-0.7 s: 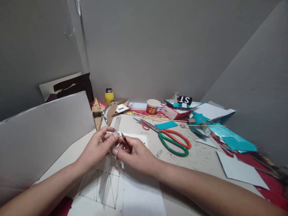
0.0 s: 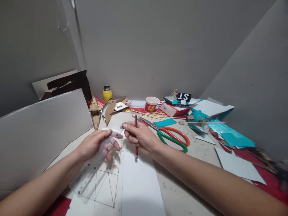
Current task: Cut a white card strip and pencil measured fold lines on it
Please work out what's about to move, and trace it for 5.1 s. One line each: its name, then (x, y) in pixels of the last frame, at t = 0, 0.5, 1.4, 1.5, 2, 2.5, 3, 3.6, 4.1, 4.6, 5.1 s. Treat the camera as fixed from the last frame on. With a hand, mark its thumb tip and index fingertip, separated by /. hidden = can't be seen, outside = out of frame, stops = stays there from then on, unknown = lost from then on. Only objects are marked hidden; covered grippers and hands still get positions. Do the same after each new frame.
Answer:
clear plastic ruler: (97, 162) (118, 119) (108, 134) (114, 135) (111, 124) (110, 125) stops
red pencil: (136, 137) (151, 119) (137, 134) (137, 134) (140, 129) (137, 135) stops
left hand: (115, 131)/(122, 140) (95, 113)/(94, 113) (113, 128)/(110, 137) (118, 133)/(111, 145) (113, 133)/(110, 138) (110, 135)/(108, 135) (110, 137)/(109, 135) (112, 136)/(110, 134) (111, 136)/(109, 133) (112, 136)/(109, 130) (111, 136)/(110, 129)
right hand: (122, 123)/(126, 129) (139, 106)/(144, 112) (120, 126)/(120, 131) (119, 126)/(123, 132) (128, 119)/(126, 121) (125, 126)/(124, 129) stops

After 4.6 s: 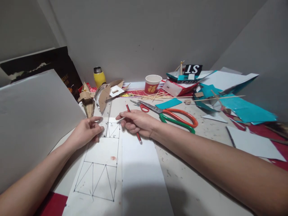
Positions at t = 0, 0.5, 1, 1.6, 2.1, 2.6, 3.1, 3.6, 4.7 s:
clear plastic ruler: (104, 116) (105, 116) (107, 119) (117, 120) (123, 107) (95, 166) (91, 163) (95, 159) (93, 158)
red pencil: (134, 123) (134, 123) (134, 123) (137, 116) (147, 102) (123, 204) (135, 114) (137, 123) (135, 122)
left hand: (106, 127)/(103, 120) (105, 127)/(104, 119) (106, 130)/(103, 127) (109, 135)/(106, 138) (101, 119)/(101, 123) (101, 120)/(100, 108) (104, 127)/(105, 123) (104, 125)/(105, 121) (104, 128)/(103, 120)
right hand: (120, 115)/(118, 119) (120, 115)/(118, 119) (121, 115)/(118, 119) (125, 106)/(125, 108) (126, 86)/(130, 95) (104, 177)/(92, 173) (121, 110)/(118, 111) (123, 113)/(121, 115) (121, 112)/(119, 116)

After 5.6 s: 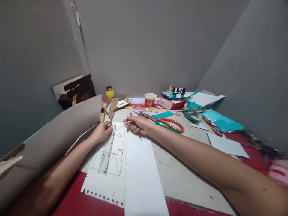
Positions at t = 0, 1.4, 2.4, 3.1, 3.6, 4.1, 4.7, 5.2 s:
red pencil: (136, 125) (59, 107) (102, 107) (213, 131) outside outside (167, 120) (176, 116)
large white cardboard sheet: (52, 141) (44, 157) (70, 120) stops
large green and orange scissors: (164, 123) (164, 123) (164, 123) (164, 123) (164, 123) (164, 123) (158, 122) (163, 119)
thin white card strip: hidden hidden hidden (262, 197) (268, 196) outside outside outside
right hand: (127, 118)/(125, 121) (51, 114)/(58, 117) (100, 116)/(99, 117) (198, 142)/(195, 136) (267, 181)/(273, 167) outside/(273, 173) (169, 128)/(166, 124) (176, 125)/(176, 124)

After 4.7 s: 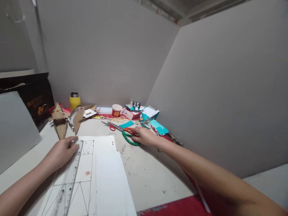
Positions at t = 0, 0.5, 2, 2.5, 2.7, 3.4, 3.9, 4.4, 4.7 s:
clear plastic ruler: (70, 177) (69, 177) (69, 183) (69, 182) (69, 183) (69, 182) (68, 182) (68, 180) (68, 180)
red pencil: (132, 130) (137, 126) (112, 127) (112, 127) (112, 129) (108, 138) stops
large green and orange scissors: (126, 133) (131, 131) (133, 132) stops
right hand: (133, 138)/(131, 134) (138, 134)/(137, 134) (111, 133)/(111, 133) (112, 129)/(113, 131) unknown

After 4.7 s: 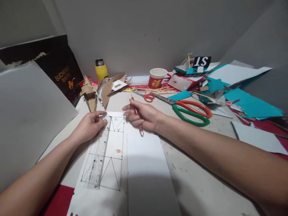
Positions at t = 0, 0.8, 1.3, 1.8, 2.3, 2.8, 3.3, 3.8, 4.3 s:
red pencil: (137, 115) (137, 116) (137, 117) (137, 116) (135, 119) (133, 126) stops
right hand: (129, 101)/(126, 108) (129, 101)/(126, 108) (128, 102)/(125, 109) (128, 101)/(125, 109) (121, 113)/(118, 119) (118, 120)/(115, 127) (117, 127)/(116, 131) stops

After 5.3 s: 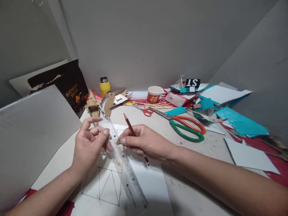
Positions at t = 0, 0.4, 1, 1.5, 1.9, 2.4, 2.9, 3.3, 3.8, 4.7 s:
clear plastic ruler: (122, 163) (118, 166) (112, 179) (128, 190) (130, 186) (132, 187) (132, 188) (131, 189) (131, 190) (132, 199)
red pencil: (136, 139) (138, 134) (168, 134) (177, 153) (158, 143) (157, 142) (156, 142) (156, 142) (156, 142) (166, 135)
left hand: (110, 129)/(102, 121) (111, 128)/(106, 121) (120, 136)/(118, 131) (132, 151)/(131, 146) (134, 150)/(131, 146) (134, 151)/(133, 147) (135, 150)/(133, 148) (135, 150)/(133, 148) (135, 150)/(133, 148) (134, 152)/(134, 148)
right hand: (118, 141)/(121, 143) (122, 131)/(121, 134) (151, 126)/(149, 128) (157, 143)/(156, 147) (146, 127)/(143, 133) (146, 128)/(144, 134) (146, 127)/(143, 134) (146, 128)/(143, 134) (145, 128)/(143, 135) (145, 135)/(142, 134)

